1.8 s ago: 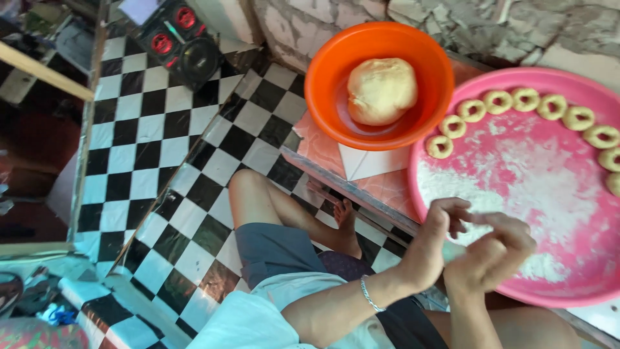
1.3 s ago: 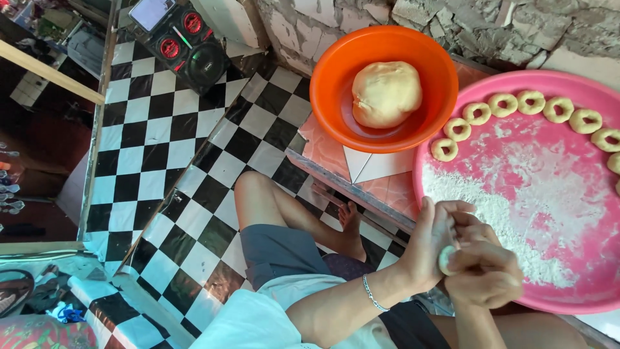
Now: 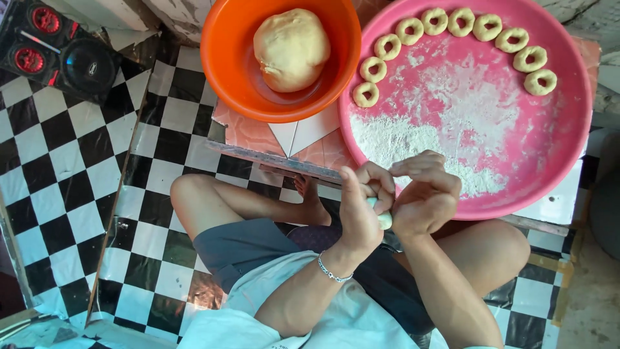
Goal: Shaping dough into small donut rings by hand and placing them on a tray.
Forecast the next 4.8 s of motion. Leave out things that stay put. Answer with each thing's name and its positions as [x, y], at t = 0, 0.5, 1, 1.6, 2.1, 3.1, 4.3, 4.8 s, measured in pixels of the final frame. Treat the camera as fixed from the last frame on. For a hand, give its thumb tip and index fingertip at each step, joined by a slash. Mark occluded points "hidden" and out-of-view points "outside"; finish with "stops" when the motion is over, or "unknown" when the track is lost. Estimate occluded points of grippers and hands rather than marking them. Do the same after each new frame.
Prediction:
small pale dough piece: [381, 214] [390, 207] [391, 215] [381, 207] [387, 211] [373, 193] [392, 154] [417, 165]
left hand: [333, 171]/[390, 190] [349, 173]/[394, 154] [337, 158]/[395, 157] [326, 156]/[381, 163] [341, 170]/[403, 164] [360, 156]/[360, 139] [404, 162]/[399, 137] [425, 167]/[427, 144]
right hand: [454, 200]/[410, 177] [437, 175]/[403, 167] [471, 214]/[396, 204] [444, 236]/[387, 195] [444, 167]/[422, 166] [412, 145]/[399, 143] [398, 154]/[394, 151] [420, 152]/[417, 170]

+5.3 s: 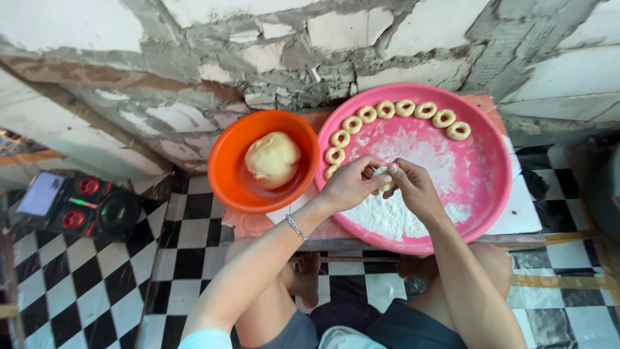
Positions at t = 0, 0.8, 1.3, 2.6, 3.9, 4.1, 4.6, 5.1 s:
small pale dough piece: [384, 178] [374, 174] [377, 178] [372, 171] [369, 168] [370, 171] [370, 168] [377, 178]
left hand: [388, 180]/[383, 173] [378, 171]/[376, 165] [379, 174]/[379, 169] [374, 167]/[376, 169] [368, 165]/[366, 161] [361, 161]/[367, 160] [369, 161]/[372, 162] [377, 171]/[377, 175]
right hand: [389, 164]/[385, 184] [374, 157]/[371, 178] [380, 164]/[376, 180] [379, 161]/[367, 181] [383, 154]/[373, 190] [377, 159]/[373, 187] [377, 156]/[371, 182] [388, 159]/[381, 182]

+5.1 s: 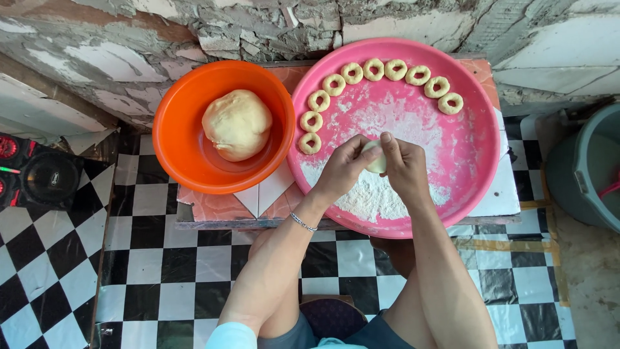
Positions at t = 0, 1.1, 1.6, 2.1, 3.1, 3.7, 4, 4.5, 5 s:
small pale dough piece: [375, 157] [366, 148] [366, 148] [367, 155] [361, 153] [355, 151] [365, 157] stops
left hand: [377, 150]/[376, 154] [371, 139]/[369, 143] [372, 146]/[368, 134] [366, 129]/[363, 144] [356, 129]/[357, 145] [347, 121]/[347, 142] [361, 130]/[361, 148] [357, 132]/[359, 141] [358, 126]/[361, 139]
right hand: [389, 134]/[377, 161] [388, 135]/[371, 165] [385, 134]/[372, 169] [376, 134]/[366, 164] [374, 135]/[360, 161] [370, 133]/[359, 155] [375, 133]/[366, 158] [374, 131]/[371, 158] [371, 132]/[370, 150]

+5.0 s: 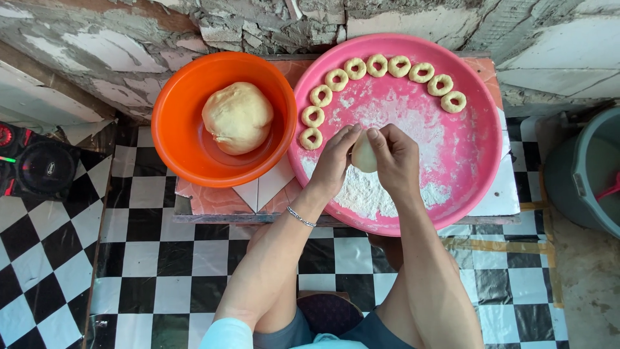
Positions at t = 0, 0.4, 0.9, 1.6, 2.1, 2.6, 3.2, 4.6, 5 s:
left hand: [359, 123]/[362, 137] [368, 134]/[364, 151] [369, 135]/[370, 147] [375, 139]/[376, 143] [370, 135]/[372, 140] [370, 134]/[369, 146] [373, 139]/[371, 154] [353, 125]/[357, 138] [353, 126]/[353, 141]
right hand: [372, 130]/[370, 148] [373, 132]/[367, 144] [389, 127]/[380, 132] [402, 124]/[385, 136] [395, 127]/[380, 130] [389, 126]/[390, 123] [386, 130]/[374, 134] [370, 133]/[368, 155] [376, 131]/[366, 158]

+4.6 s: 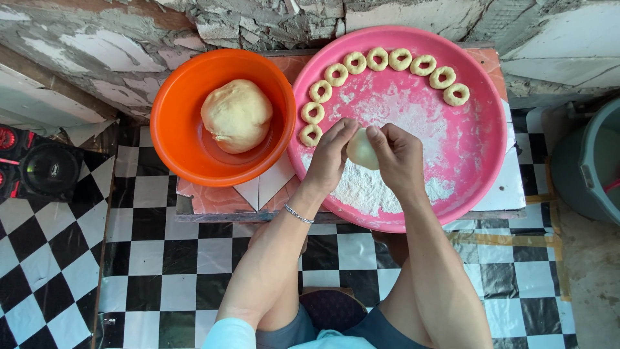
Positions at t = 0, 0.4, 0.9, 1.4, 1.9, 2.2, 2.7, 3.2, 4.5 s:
small pale dough piece: [362, 149] [359, 151] [359, 150] [365, 152] [358, 151] [370, 147] [376, 145] [370, 145] [366, 148]
left hand: [354, 120]/[358, 133] [354, 120]/[354, 135] [357, 122]/[356, 138] [368, 128]/[363, 148] [361, 123]/[359, 140] [368, 133]/[370, 133] [368, 132]/[373, 138] [369, 131]/[368, 135] [365, 128]/[362, 146]
right hand: [371, 127]/[369, 150] [377, 125]/[367, 153] [377, 126]/[367, 148] [377, 125]/[369, 144] [368, 124]/[362, 141] [393, 118]/[379, 134] [401, 120]/[382, 133] [394, 120]/[379, 133] [377, 122]/[375, 134]

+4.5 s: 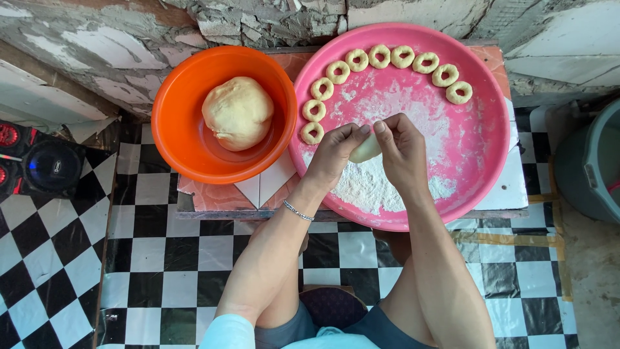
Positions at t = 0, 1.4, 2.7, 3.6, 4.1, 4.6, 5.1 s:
small pale dough piece: [366, 146] [369, 146] [371, 132] [365, 144] [365, 147] [370, 141] [364, 146]
left hand: [366, 127]/[363, 144] [365, 128]/[366, 138] [360, 123]/[356, 113] [356, 120]/[359, 131] [362, 123]/[363, 130] [363, 124]/[361, 116] [363, 127]/[361, 116]
right hand: [378, 121]/[376, 133] [379, 120]/[380, 133] [364, 135]/[381, 119] [377, 123]/[374, 129] [375, 122]/[375, 137] [385, 117]/[381, 134] [377, 121]/[373, 129]

